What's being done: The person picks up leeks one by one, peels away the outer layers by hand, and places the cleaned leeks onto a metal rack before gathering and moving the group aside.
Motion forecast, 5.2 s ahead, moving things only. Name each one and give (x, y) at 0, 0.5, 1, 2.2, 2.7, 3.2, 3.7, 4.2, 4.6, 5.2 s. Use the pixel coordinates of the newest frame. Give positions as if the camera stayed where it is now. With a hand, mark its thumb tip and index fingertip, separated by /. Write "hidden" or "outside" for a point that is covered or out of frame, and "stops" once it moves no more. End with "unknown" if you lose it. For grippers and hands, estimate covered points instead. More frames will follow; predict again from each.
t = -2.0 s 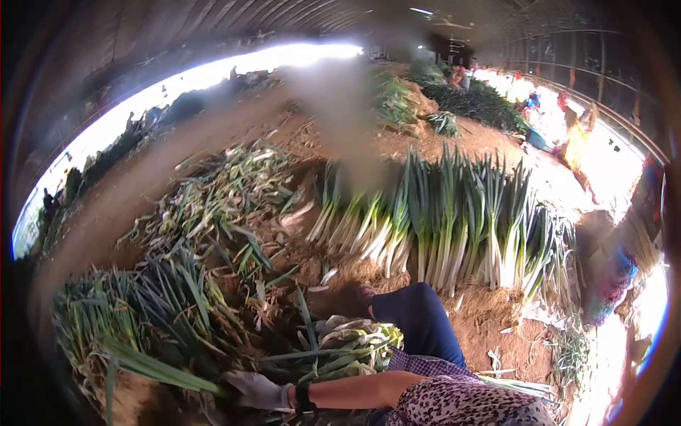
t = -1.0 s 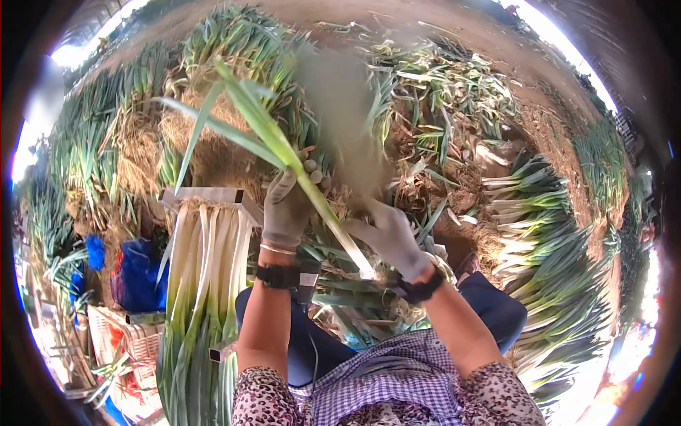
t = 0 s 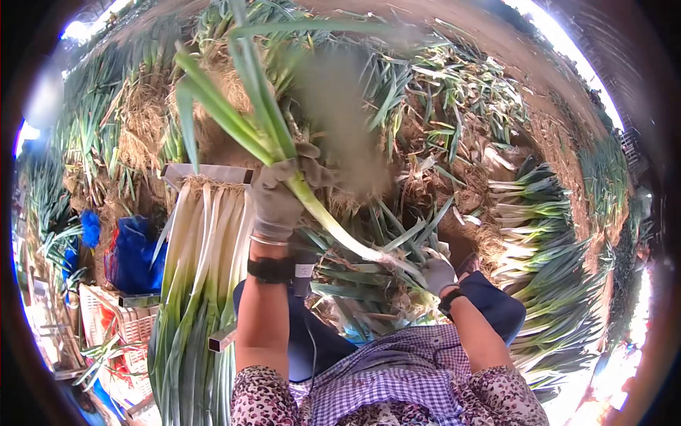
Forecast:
leek with sparse green leaves: (295, 181) (327, 160) (306, 141) (316, 163) (306, 166) (311, 175) (317, 177) (313, 180) (302, 159) (301, 160)
left hand: (290, 166)/(313, 148) (337, 152)/(342, 145) (336, 151)/(334, 146) (326, 147)/(330, 144) (329, 167)/(333, 165) (336, 164)/(345, 166) (335, 170)/(346, 175) (333, 166)/(343, 173) (320, 150)/(326, 154) (314, 144)/(319, 147)
right hand: (411, 263)/(414, 258) (372, 243)/(371, 235) (374, 233)/(380, 222) (387, 240)/(390, 223) (413, 219)/(414, 217) (384, 204)/(385, 204) (398, 231)/(400, 225) (449, 240)/(446, 236) (423, 279)/(410, 256) (423, 245)/(414, 224)

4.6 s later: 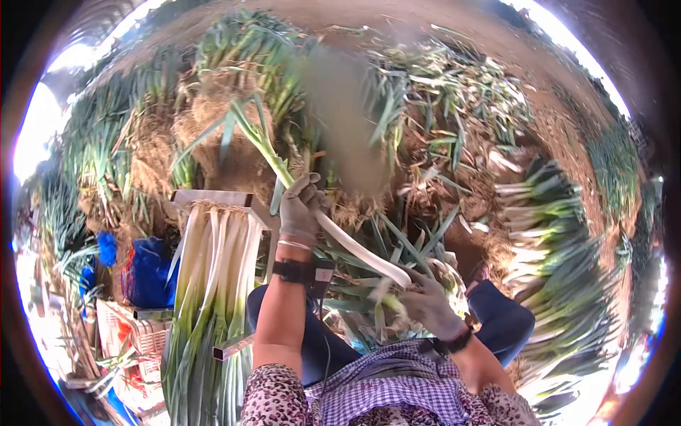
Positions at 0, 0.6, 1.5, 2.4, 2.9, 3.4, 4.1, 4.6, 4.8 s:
leek with sparse green leaves: (289, 183) (286, 185) (324, 201) (131, 352) (187, 303) hidden hidden hidden hidden
leek with thick green leaves: hidden hidden hidden hidden hidden hidden (353, 159) (379, 182) (400, 185)
left hand: (305, 174)/(311, 177) (298, 169)/(304, 171) (332, 184)/(340, 185) (120, 366)/(112, 365) (193, 326)/(188, 322) (193, 305)/(183, 295) (368, 225)/(368, 210) (372, 227)/(374, 215) (382, 231)/(384, 222)
right hand: (407, 293)/(397, 270) (406, 260)/(400, 238) (433, 268)/(436, 244) (495, 223)/(478, 208) (418, 256)/(411, 258) (369, 258)/(361, 256) (358, 183)/(367, 174) (392, 229)/(391, 221) (411, 252)/(407, 241)

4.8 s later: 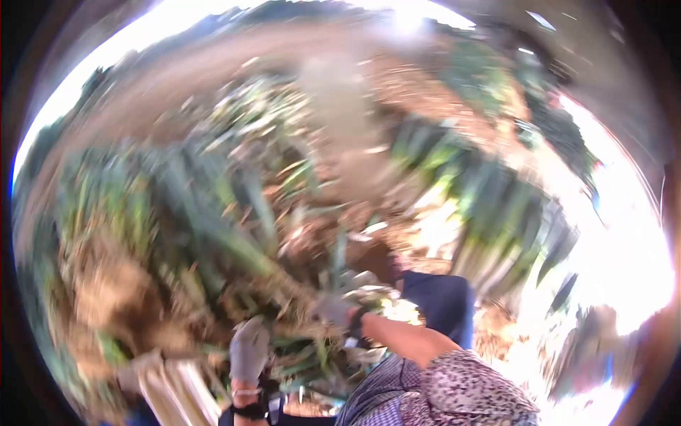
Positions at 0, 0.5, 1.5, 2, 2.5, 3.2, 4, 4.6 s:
leek with thick green leaves: (261, 266) (261, 293) (223, 342) (191, 351) (228, 347) (166, 359) (183, 361) (162, 355)
left hand: (263, 331)/(261, 321) (242, 300)/(253, 290) (189, 329)/(198, 311) (165, 337)/(168, 322) (196, 341)/(197, 332) (151, 353)/(148, 342) (153, 377)/(163, 348) (150, 348)/(155, 343)
right hand: (311, 317)/(301, 309) (370, 365)/(356, 341) (244, 353)/(237, 329) (321, 354)/(316, 331) (247, 364)/(240, 355) (305, 358)/(305, 345) (274, 403)/(271, 398) (290, 392)/(285, 382)

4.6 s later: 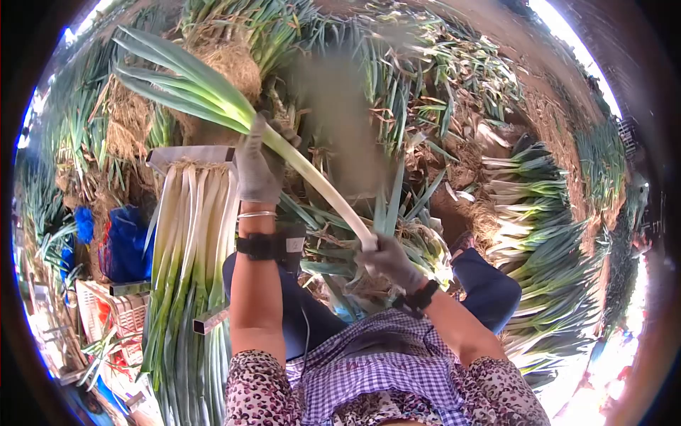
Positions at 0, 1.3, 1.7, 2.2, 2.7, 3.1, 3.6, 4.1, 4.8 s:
leek with thick green leaves: (268, 136) (283, 123) (333, 159) (190, 150) (157, 290) (73, 357) (156, 337) (177, 263) hidden
left hand: (267, 118)/(273, 120) (315, 125)/(314, 132) (381, 187)/(353, 157) (171, 173)/(135, 122) (172, 293)/(156, 287) (89, 376)/(67, 354) (165, 341)/(150, 333) (209, 262)/(200, 241) (217, 254)/(217, 238)
right hand: (356, 259)/(356, 248) (483, 230)/(472, 222) (430, 196)/(435, 180) (549, 174)/(540, 133) (330, 279)/(331, 268) (351, 264)/(351, 250) (351, 268)/(354, 258) (265, 228)/(257, 211) (229, 226)/(217, 220)

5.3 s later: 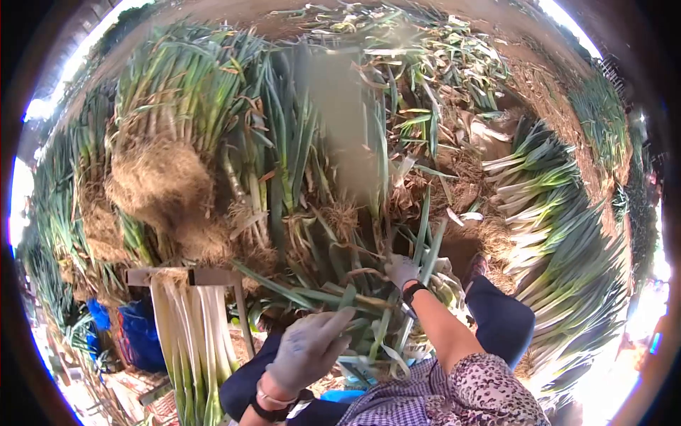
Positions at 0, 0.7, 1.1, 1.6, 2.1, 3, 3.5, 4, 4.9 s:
leek with curved white stem: (381, 208) (405, 232) (348, 310) (293, 315) (282, 303) (231, 297) (259, 259) (274, 248) (253, 262)
left hand: (348, 340)/(355, 312) (365, 298)/(359, 278) (339, 291)/(341, 277) (273, 304)/(283, 276) (284, 292)/(273, 272) (225, 290)/(211, 268) (308, 296)/(310, 276) (308, 261)/(315, 254) (269, 241)/(281, 239)
right hand: (380, 267)/(386, 261) (401, 305)/(400, 301) (359, 333)/(358, 314) (336, 336)/(337, 310) (305, 335)/(305, 326) (374, 325)/(382, 305) (337, 335)/(336, 324) (403, 369)/(401, 351) (393, 368)/(398, 353)

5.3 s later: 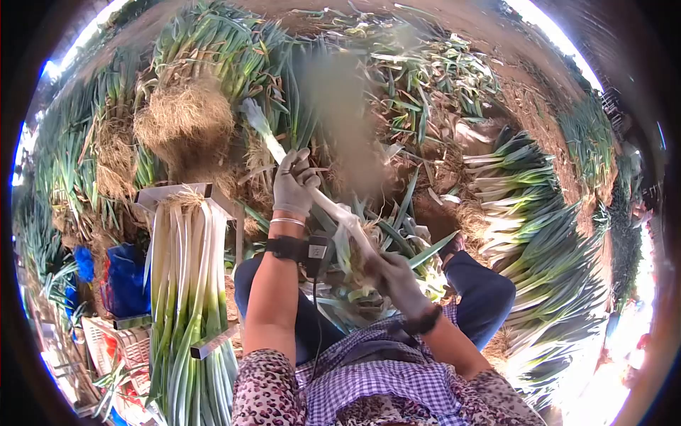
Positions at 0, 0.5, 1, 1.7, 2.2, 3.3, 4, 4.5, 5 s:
leek with curved white stem: (282, 158) (293, 157) (283, 160) (409, 203) (494, 148) (449, 158) (135, 281) (174, 299) hidden
left hand: (290, 153)/(303, 152) (303, 157)/(317, 157) (293, 157)/(304, 154) (387, 216)/(395, 169) (462, 205)/(464, 174) (433, 166)/(461, 132) (128, 284)/(122, 261) (190, 313)/(177, 301) (240, 244)/(238, 208)
right hand: (372, 257)/(365, 264) (357, 236)/(351, 236) (361, 254)/(356, 252) (570, 206)/(548, 211) (501, 206)/(490, 212) (613, 207)/(605, 177) (572, 136)/(576, 136) (478, 152)/(472, 146) (440, 176)/(433, 177)

